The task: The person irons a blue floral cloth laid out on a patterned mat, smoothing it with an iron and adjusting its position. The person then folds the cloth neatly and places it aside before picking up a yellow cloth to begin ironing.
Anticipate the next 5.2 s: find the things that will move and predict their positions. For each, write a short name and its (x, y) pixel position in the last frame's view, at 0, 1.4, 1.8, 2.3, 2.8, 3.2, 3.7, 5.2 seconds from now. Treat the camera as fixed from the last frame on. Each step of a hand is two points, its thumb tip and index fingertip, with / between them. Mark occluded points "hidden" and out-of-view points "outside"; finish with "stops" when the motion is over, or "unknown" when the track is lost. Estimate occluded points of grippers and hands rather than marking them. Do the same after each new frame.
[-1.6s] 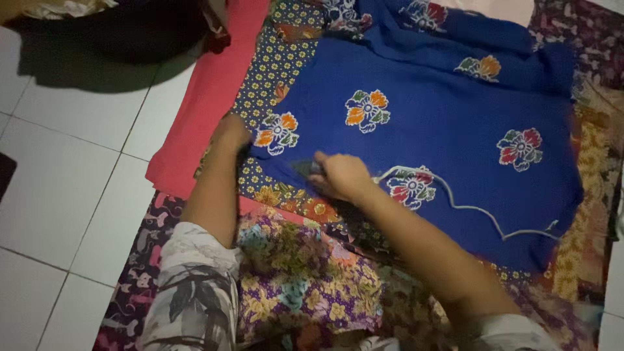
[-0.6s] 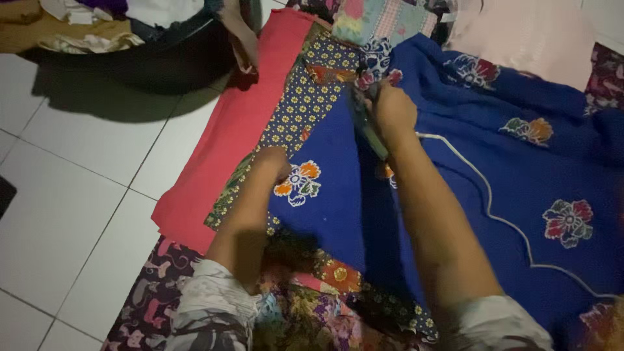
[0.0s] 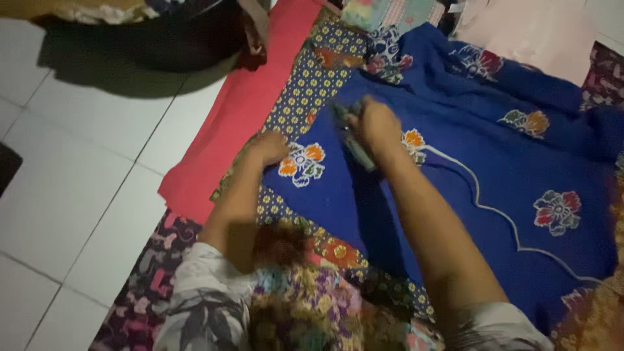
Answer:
blue floral garment: (458, 175) (454, 195) stops
dark corded clothes iron: (355, 135) (351, 148) (377, 111) (340, 226) (551, 321) (512, 289) (604, 265) outside
left hand: (287, 151)/(281, 147) (315, 127)/(319, 116) (326, 149)/(327, 128) (325, 124)/(329, 114) (442, 219)/(439, 194) (462, 216)/(461, 189) (483, 253)/(486, 219) (519, 268)/(518, 239)
right hand: (346, 117)/(362, 109) (347, 143)/(358, 126) (370, 95)/(388, 86) (326, 213)/(340, 200) (547, 284)/(566, 294) (488, 262)/(503, 258) (602, 236)/(612, 240) outside

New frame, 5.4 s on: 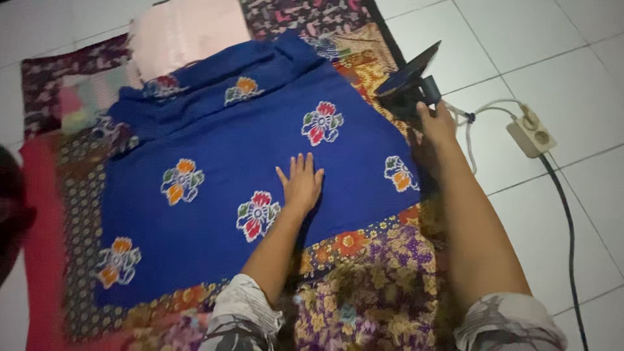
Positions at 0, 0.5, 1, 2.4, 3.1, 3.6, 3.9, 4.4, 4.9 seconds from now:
blue floral garment: (249, 168) (238, 167) (198, 183) (221, 104) (247, 169) (232, 145) (248, 132) (244, 128) (242, 126)
left hand: (321, 172)/(307, 154) (227, 214)/(212, 199) (263, 263)/(242, 222) (198, 165)/(163, 138) (201, 252)/(210, 250) (91, 132)/(82, 124) (174, 190)/(159, 193) (119, 184)/(122, 193) (63, 198)/(54, 194)
right hand: (418, 109)/(431, 103) (379, 162)/(383, 143) (312, 117)/(310, 101) (294, 122)/(289, 116) (334, 199)/(331, 203) (319, 82)/(303, 66) (332, 132)/(350, 120) (358, 100)/(361, 98) (376, 71)/(378, 61)

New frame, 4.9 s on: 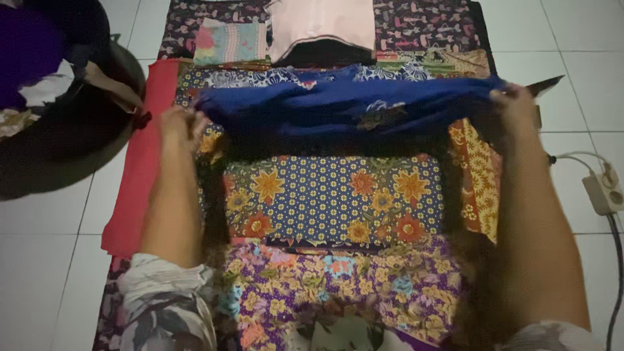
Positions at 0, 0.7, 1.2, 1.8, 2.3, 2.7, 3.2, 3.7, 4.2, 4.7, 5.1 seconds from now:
blue floral garment: (346, 105) (338, 115) (335, 114) (330, 131) (326, 129) (339, 100) (344, 143) (356, 121) (313, 94) (226, 140) (324, 129)
left hand: (190, 110)/(184, 105) (261, 119)/(248, 118) (250, 116)/(245, 120) (200, 96)/(199, 83) (223, 136)/(224, 125) (180, 97)/(169, 81) (172, 91)/(161, 74) (156, 86)/(160, 73) (90, 70)/(83, 63) outside (409, 29)/(420, 10)
right hand: (492, 93)/(495, 87) (421, 135)/(438, 137) (435, 121)/(440, 126) (500, 117)/(491, 111) (388, 172)/(401, 173) (489, 100)/(491, 105) (506, 87)/(518, 86) (555, 70)/(548, 62) (511, 47)/(509, 34) (335, 172)/(334, 170) (404, 199)/(410, 198)

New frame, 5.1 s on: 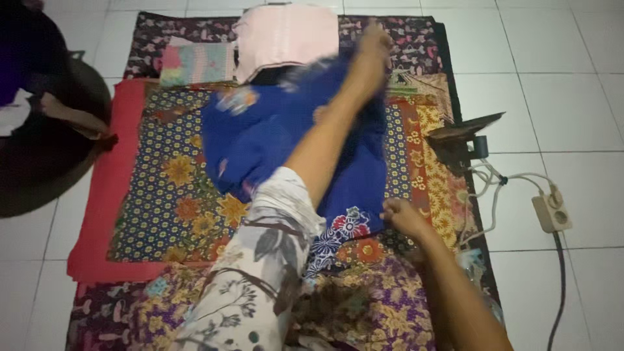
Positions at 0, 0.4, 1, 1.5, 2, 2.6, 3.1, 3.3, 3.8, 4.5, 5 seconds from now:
blue floral garment: (297, 151) (324, 141) (315, 142) (322, 136) (299, 54) (311, 146) (306, 149) (300, 149) (279, 165) (277, 158) (312, 182)
left hand: (373, 56)/(381, 39) (364, 196)/(360, 160) (308, 187)/(308, 161) (274, 180)/(281, 162) (217, 18)/(236, 8) (289, 180)/(271, 154) (270, 173)/(257, 166) (238, 159)/(231, 155) (214, 164)/(211, 154) (208, 155)/(208, 147) (219, 187)/(221, 190)
right hand: (378, 215)/(384, 213) (401, 180)/(400, 178) (392, 160)/(388, 151) (428, 163)/(423, 149) (456, 50)/(466, 22) (390, 187)/(390, 175) (377, 189)/(381, 182) (360, 203)/(361, 208) (328, 158)/(327, 152) (388, 104)/(387, 105) (478, 162)/(477, 171)

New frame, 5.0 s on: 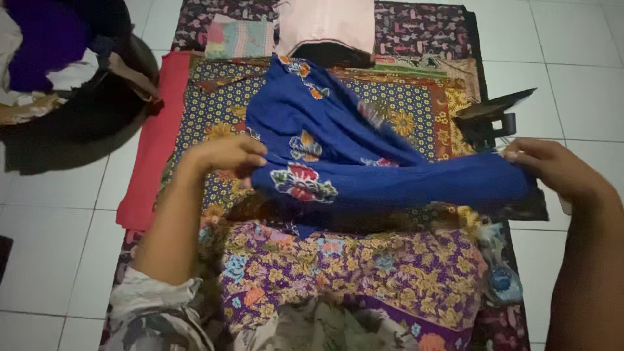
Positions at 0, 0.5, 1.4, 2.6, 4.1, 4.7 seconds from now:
blue floral garment: (346, 161) (291, 127) (298, 117) (332, 121) (345, 91) (336, 92)
left hand: (261, 160)/(261, 164) (228, 118)/(216, 111) (218, 137)/(215, 142) (215, 91)/(211, 71) (157, 29)/(150, 11) (197, 133)/(198, 125)
right hand: (506, 150)/(504, 159) (373, 86)/(371, 67) (406, 96)/(406, 97) (487, 87)/(492, 67) (537, 37)/(530, 25) (484, 139)/(478, 128)

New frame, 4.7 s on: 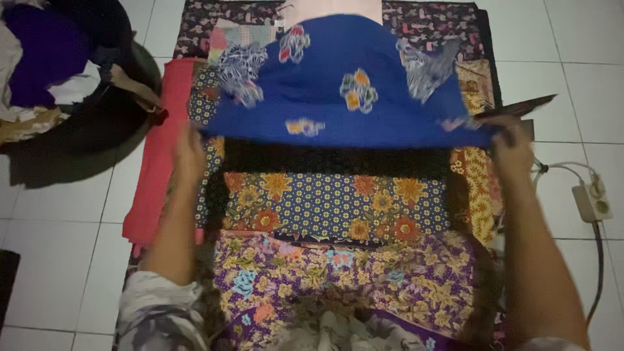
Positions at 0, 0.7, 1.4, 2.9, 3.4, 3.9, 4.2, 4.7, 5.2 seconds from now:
blue floral garment: (339, 88) (342, 125) (344, 140) (332, 139) (348, 136) (341, 150) (336, 151) (356, 150) (346, 140)
left hand: (195, 133)/(196, 124) (245, 188)/(246, 180) (279, 137)/(279, 132) (351, 123)/(353, 105) (359, 186)/(361, 159) (346, 215)/(354, 205) (348, 205)/(352, 188) (338, 216)/(335, 209) (454, 204)/(462, 171)
right hand: (497, 137)/(491, 124) (457, 188)/(451, 182) (413, 137)/(417, 134) (445, 81)/(452, 72) (425, 145)/(438, 130) (442, 197)/(456, 193) (438, 198)/(450, 188) (380, 208)/(378, 197) (494, 228)/(507, 222)

